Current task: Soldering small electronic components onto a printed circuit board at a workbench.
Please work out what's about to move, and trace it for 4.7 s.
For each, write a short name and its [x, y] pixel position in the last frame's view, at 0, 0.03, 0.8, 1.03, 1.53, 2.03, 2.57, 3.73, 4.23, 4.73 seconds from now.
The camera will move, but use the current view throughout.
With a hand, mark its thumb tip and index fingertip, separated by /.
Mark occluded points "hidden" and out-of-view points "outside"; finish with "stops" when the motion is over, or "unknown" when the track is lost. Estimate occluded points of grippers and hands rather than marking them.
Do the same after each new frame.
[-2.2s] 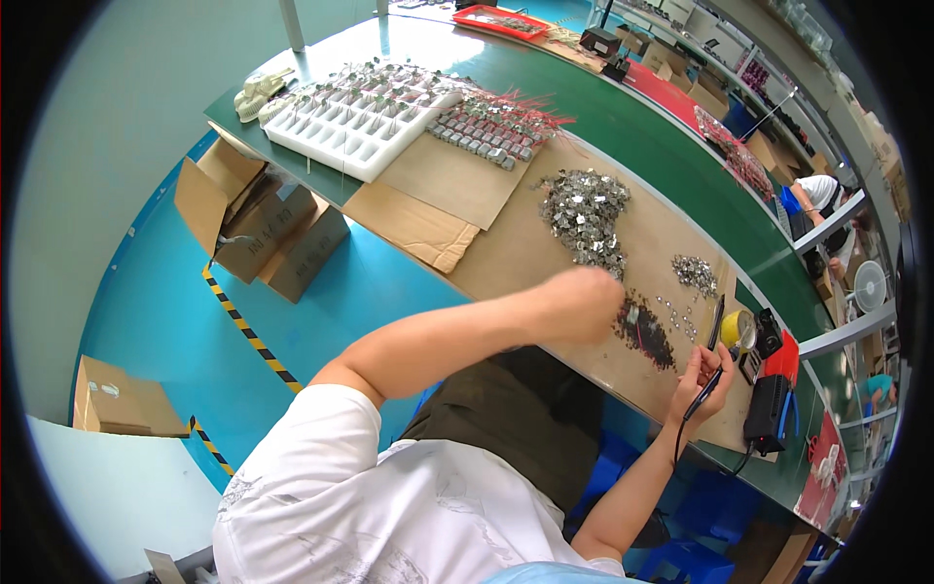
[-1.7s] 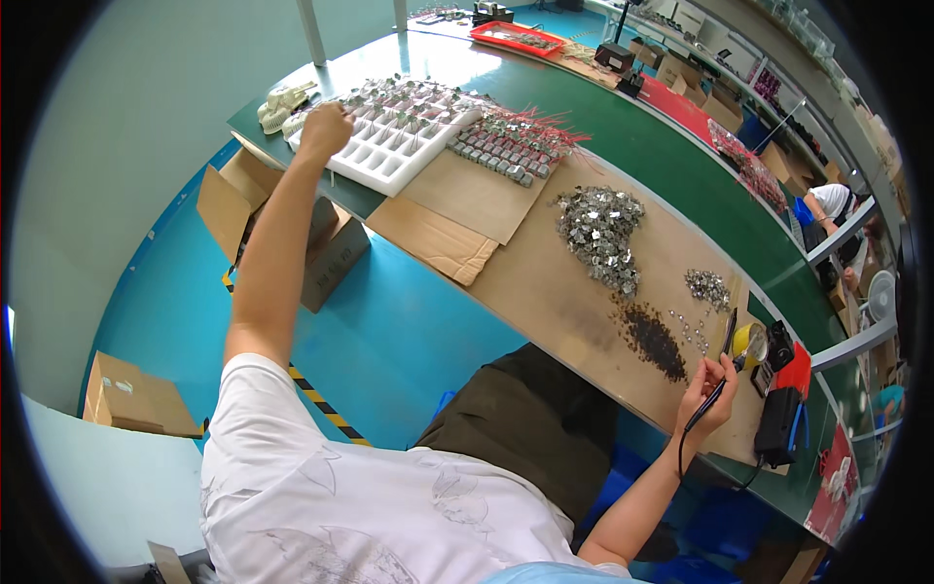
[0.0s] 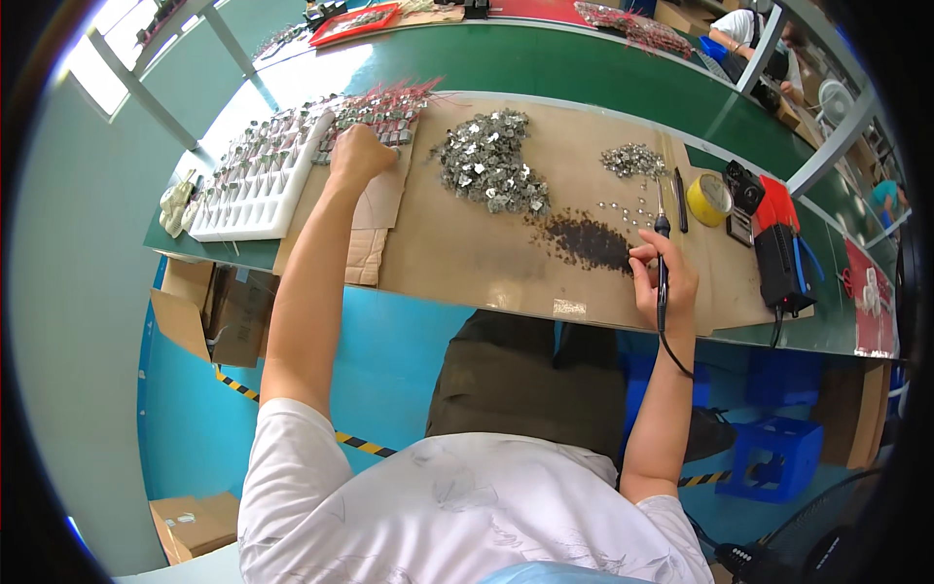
black soldering iron: [663, 255] [663, 255] [661, 255] [675, 248] [649, 257] [652, 260] [655, 258] [665, 308] stops
small motor with red wire and circuit board: hidden hidden [425, 177] [536, 289] [560, 280] stops
thin solder wire: hidden hidden hidden hidden hidden hidden [490, 316] [488, 320] [519, 302] [517, 305]
left hand: [385, 154]/[371, 154] [385, 154]/[371, 154] [414, 181]/[409, 174] [503, 265]/[505, 249] [542, 259]/[535, 234] [594, 208]/[588, 209] [610, 230]/[598, 230] [596, 259]/[591, 251] stops
right hand: [639, 260]/[644, 233] [639, 261]/[643, 233] [640, 252]/[646, 227] [647, 249]/[657, 223] [630, 270]/[631, 246] [631, 271]/[633, 245] [629, 275]/[634, 246] [669, 297]/[665, 295] stops

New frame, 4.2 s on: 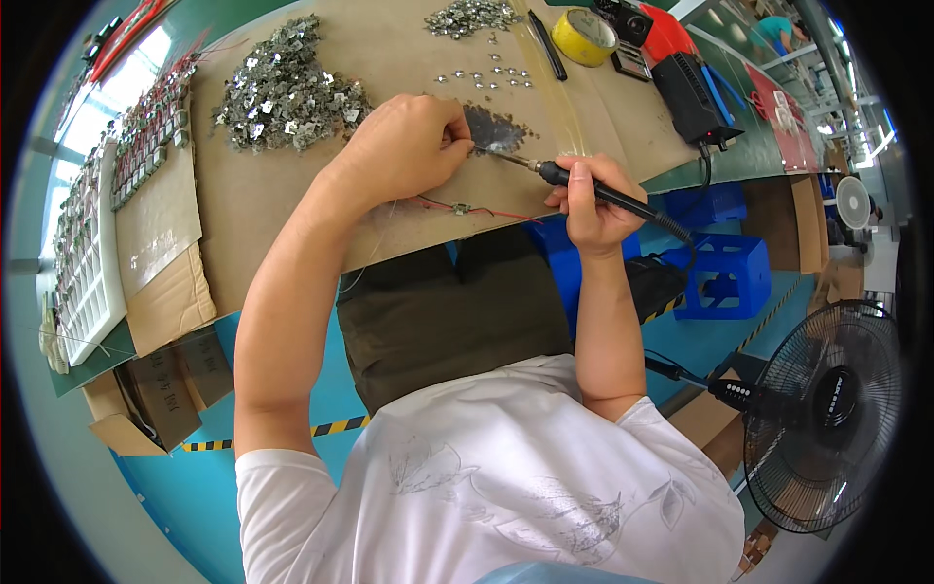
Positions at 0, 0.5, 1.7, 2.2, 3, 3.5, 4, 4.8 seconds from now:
black soldering iron: [572, 180] [573, 179] [522, 202] [553, 162] [554, 148] [546, 157] [538, 167] [581, 162]
small motor with red wire and circuit board: [435, 203] [435, 203] [425, 198] [479, 164] [491, 161] [483, 166] [485, 170] [484, 190]
left hand: [458, 145]/[452, 137] [465, 145]/[456, 137] [411, 75]/[426, 67] [470, 144]/[479, 126] [478, 170]/[477, 162] [472, 166]/[466, 159] [468, 169]/[462, 164] [461, 153]/[450, 145]
right hand: [573, 162]/[565, 163] [576, 161]/[567, 162] [491, 205]/[500, 176] [500, 170]/[527, 125] [508, 163]/[524, 121] [501, 171]/[517, 134] [506, 173]/[520, 136] [576, 163]/[576, 139]

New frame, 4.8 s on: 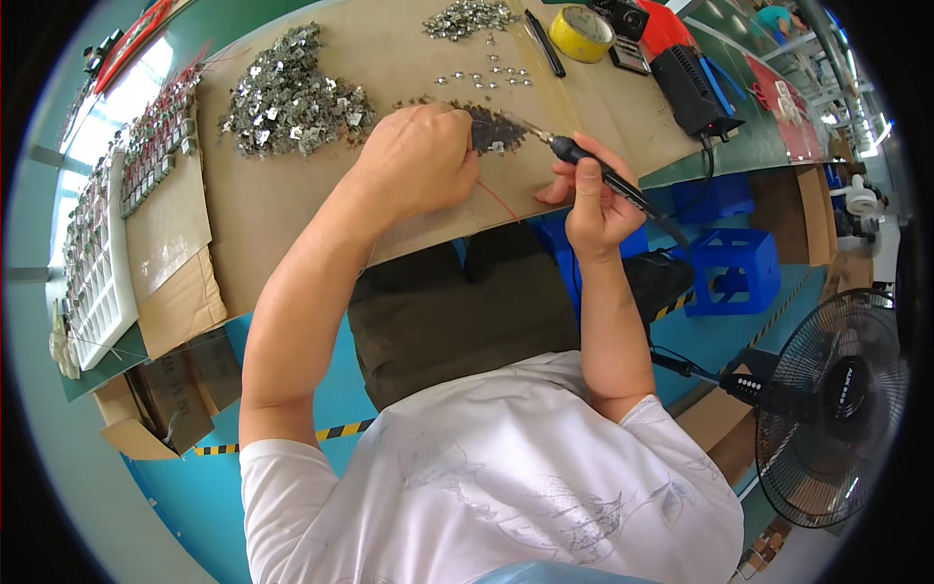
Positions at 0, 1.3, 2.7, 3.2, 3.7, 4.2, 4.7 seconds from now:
black soldering iron: [581, 158] [569, 175] [507, 74] [502, 93] [560, 134] [556, 139] [550, 140]
small motor with red wire and circuit board: [486, 188] [494, 179] [494, 176] [496, 183] [497, 180] [493, 179] [451, 142]
small square metal contact plate: [496, 146] [496, 146] [496, 146] [496, 146] [496, 146] [496, 146] [444, 119]
left hand: [463, 153]/[452, 146] [469, 148]/[452, 140] [470, 155]/[456, 150] [473, 151]/[456, 146] [472, 150]/[454, 144] [473, 150]/[452, 143] [421, 123]/[406, 121]
right hand: [576, 159]/[575, 135] [568, 163]/[561, 160] [478, 74]/[464, 56] [487, 99]/[471, 79] [532, 142]/[530, 116] [528, 148]/[526, 120] [522, 146]/[519, 121]

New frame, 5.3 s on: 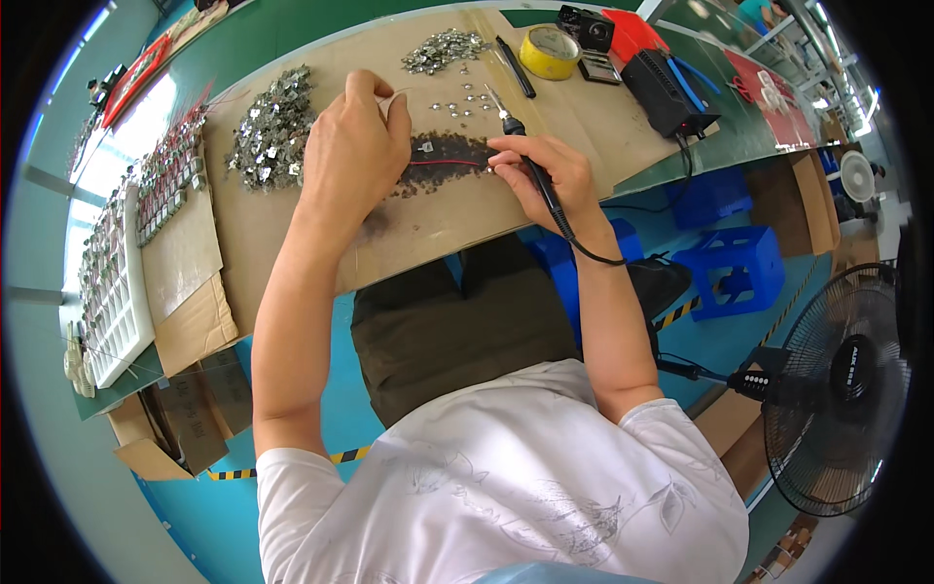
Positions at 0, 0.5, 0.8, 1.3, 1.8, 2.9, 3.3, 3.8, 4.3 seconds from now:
black soldering iron: [528, 158] [583, 164] [573, 187] [564, 189] stops
small motor with red wire and circuit board: [423, 162] [423, 162] [423, 162] [423, 162] [423, 162] [423, 162] [423, 162] [352, 206] [353, 208]
thin solder wire: hidden [381, 273] [394, 262] [394, 261] [395, 260] [398, 259] [399, 263] hidden hidden
left hand: [403, 106]/[385, 101] [463, 154]/[452, 153] [460, 167]/[448, 167] [457, 171]/[445, 168] [459, 172]/[448, 172] [463, 175]/[451, 173] [458, 150]/[450, 148] [454, 156]/[453, 148] [462, 169]/[452, 164]
right hand: [506, 163]/[500, 142] [578, 156]/[572, 139] [574, 171]/[564, 171] [563, 175]/[554, 178] [563, 176]/[554, 178] [561, 178]/[554, 180] [571, 170]/[560, 173] stops

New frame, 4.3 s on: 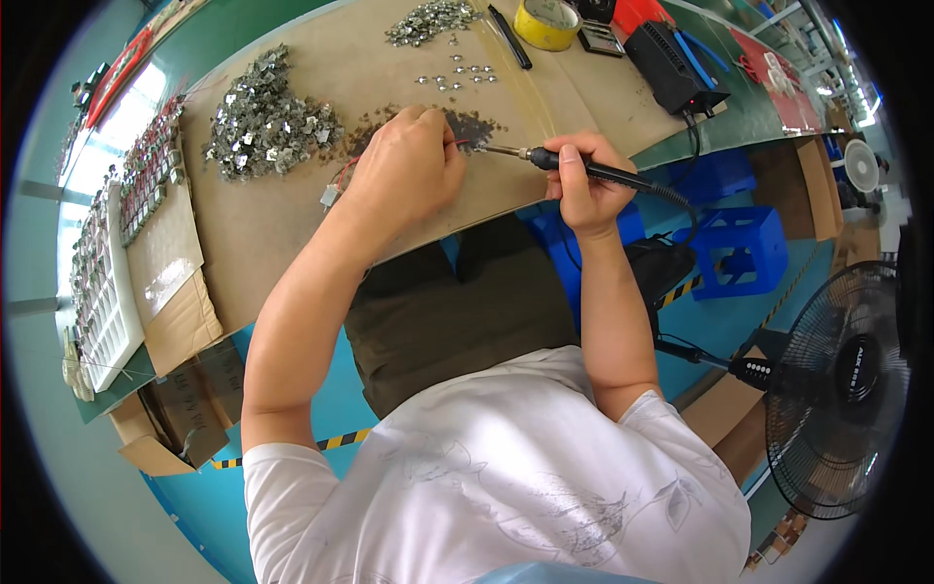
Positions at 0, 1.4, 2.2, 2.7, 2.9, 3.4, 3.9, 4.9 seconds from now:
black soldering iron: [563, 162] [563, 163] [575, 154] [583, 63] [515, 40] [367, 77] [410, 42] [543, 87]
small motor with red wire and circuit board: [334, 193] [335, 193] [335, 193] [344, 190] [340, 194] [352, 187] [347, 189] [460, 154]
small square metal contact plate: hidden hidden hidden hidden hidden hidden [380, 82] [500, 92]
left hand: [451, 146]/[440, 141] [460, 153]/[446, 149] [460, 153]/[449, 150] [471, 165]/[457, 165] [466, 167]/[459, 158] [473, 171]/[469, 154] [473, 171]/[467, 155] [454, 145]/[438, 135]
right hand: [564, 145]/[554, 149] [565, 145]/[552, 146] [570, 138]/[559, 138] [556, 51]/[557, 26] [477, 41]/[464, 21] [361, 122]/[333, 94] [388, 88]/[364, 47] [498, 99]/[503, 69]

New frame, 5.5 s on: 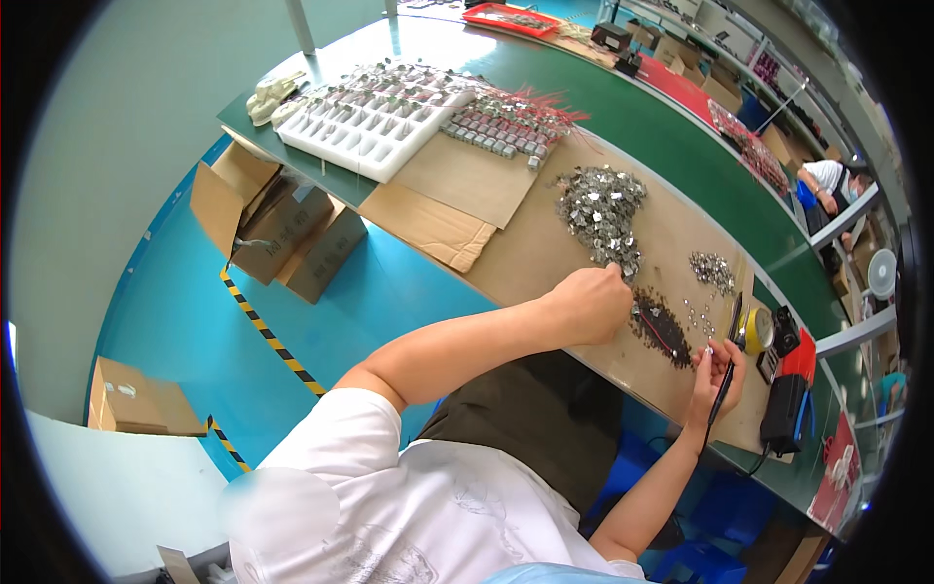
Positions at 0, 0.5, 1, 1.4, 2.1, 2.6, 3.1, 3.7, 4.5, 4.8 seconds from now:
black soldering iron: [727, 375] [730, 367] [723, 370] [717, 369] [698, 362] [679, 343] [690, 341] [717, 374] [700, 368] [713, 375]
small motor with red wire and circuit board: [642, 315] [484, 116] [355, 108] hidden hidden hidden hidden hidden hidden hidden
small motor with red wire and circuit board: hidden hidden hidden hidden [506, 129] [548, 203] [590, 294] [629, 327] stops
left hand: [602, 317]/[601, 312] [474, 124]/[466, 128] [359, 109]/[349, 100] [524, 152]/[508, 158] [526, 106]/[514, 113] [566, 210]/[566, 202] [587, 299]/[594, 282] [678, 277]/[670, 279] [682, 305]/[670, 301] [674, 313]/[668, 307]
right hand: [708, 357]/[727, 340] [709, 354]/[727, 337] [705, 357]/[720, 340] [697, 356]/[714, 339] [688, 358]/[697, 340] [668, 341]/[679, 329] [673, 342]/[687, 327] [696, 356]/[710, 344] [681, 362]/[693, 343] [699, 366]/[714, 346]

